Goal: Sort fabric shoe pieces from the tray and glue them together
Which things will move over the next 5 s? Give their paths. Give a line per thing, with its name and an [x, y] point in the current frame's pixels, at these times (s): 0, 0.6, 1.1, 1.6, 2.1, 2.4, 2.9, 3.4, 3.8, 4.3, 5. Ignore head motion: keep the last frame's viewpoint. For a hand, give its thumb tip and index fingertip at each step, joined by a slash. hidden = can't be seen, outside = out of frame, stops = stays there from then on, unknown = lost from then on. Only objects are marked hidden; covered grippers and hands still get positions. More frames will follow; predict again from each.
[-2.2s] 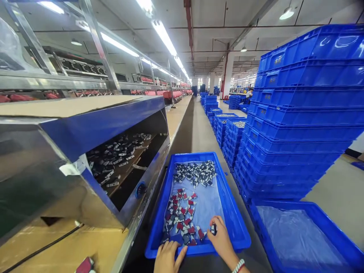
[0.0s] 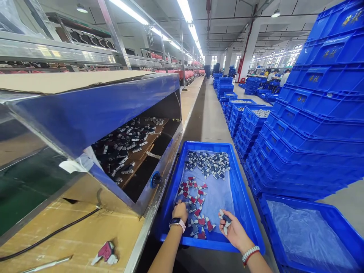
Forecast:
bunch of navy, maroon and white shoe pieces: [225, 221] [213, 215] [211, 247] [205, 255] outside outside [202, 254] [202, 255] [199, 244] [207, 248] [208, 252]
bunch of grey-blue and white shoe pieces: [181, 202] [197, 228] [186, 261] outside outside outside [161, 268] [165, 270] outside outside outside
left hand: [188, 210]/[186, 207] [207, 231]/[204, 223] [197, 272]/[188, 242] outside/[175, 269] outside outside/[170, 256] [153, 249]/[159, 254] [162, 246]/[165, 259] [191, 261]/[185, 265] [189, 269]/[183, 272] [190, 271]/[184, 272]
right hand: [222, 210]/[221, 213] [207, 214]/[205, 207] [211, 253]/[203, 240] [206, 253]/[201, 249] outside/[180, 268] [197, 266]/[184, 253] [199, 230]/[195, 236] [200, 232]/[195, 246] [205, 222]/[198, 234] [205, 230]/[204, 239] [208, 232]/[210, 246]

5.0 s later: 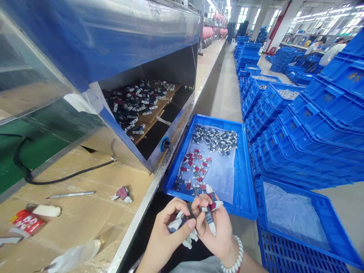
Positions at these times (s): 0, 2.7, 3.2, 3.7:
bunch of navy, maroon and white shoe pieces: [210, 209] [178, 106] hidden hidden
left hand: [193, 219]/[187, 218] [190, 193]/[192, 193] unknown
right hand: [212, 194]/[212, 205] [179, 94]/[177, 106] unknown

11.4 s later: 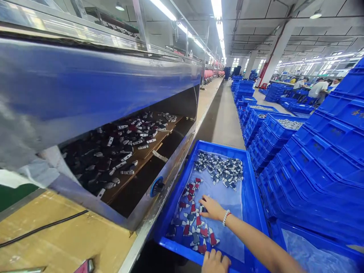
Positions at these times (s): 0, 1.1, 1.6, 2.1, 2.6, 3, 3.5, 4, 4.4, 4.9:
single navy, maroon and white shoe piece: hidden [232, 270] outside outside outside outside outside outside outside outside
left hand: [230, 268]/[231, 265] outside/[169, 269] outside outside unknown
right hand: [200, 213]/[199, 203] [219, 271]/[229, 245] outside/[205, 262] outside outside outside outside outside outside outside

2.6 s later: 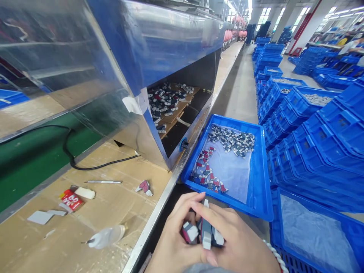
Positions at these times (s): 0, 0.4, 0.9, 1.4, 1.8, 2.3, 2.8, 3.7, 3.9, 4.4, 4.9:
handful of grey-blue, white and maroon shoe pieces: [190, 231] [180, 211] [184, 215] [178, 214] [169, 213] [169, 211] [170, 211] [164, 215] stops
single navy, maroon and white shoe piece: [207, 227] [223, 212] [213, 212] [213, 219] [208, 213] [211, 212] [211, 212] [206, 217] [207, 215] stops
left hand: [222, 260]/[204, 197] [176, 230]/[187, 187] [177, 228]/[186, 190] [159, 223]/[184, 192] [143, 226]/[178, 193] [141, 223]/[175, 190] [142, 224]/[177, 191] [134, 228]/[173, 193] [134, 228]/[174, 193] [140, 225]/[176, 193] [137, 228]/[173, 195]
right hand: [194, 253]/[186, 205] [211, 222]/[210, 192] [209, 194]/[201, 196] [211, 201]/[209, 208] [220, 186]/[204, 194] [214, 190]/[207, 190] [211, 192]/[207, 186] [202, 204]/[194, 202] [203, 202]/[198, 205] [203, 208]/[204, 201] [206, 197]/[202, 204]

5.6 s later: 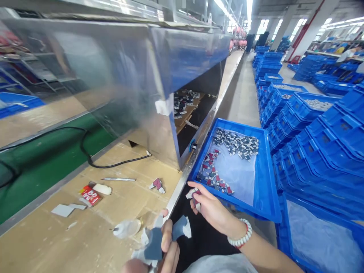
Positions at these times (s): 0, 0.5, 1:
handful of grey-blue, white and maroon shoe pieces: [156, 243] [167, 229] [175, 219]
single navy, maroon and white shoe piece: [194, 197] [179, 188] [164, 179]
right hand: [193, 193]/[188, 186] [159, 192]/[153, 181] [195, 211]/[181, 213]

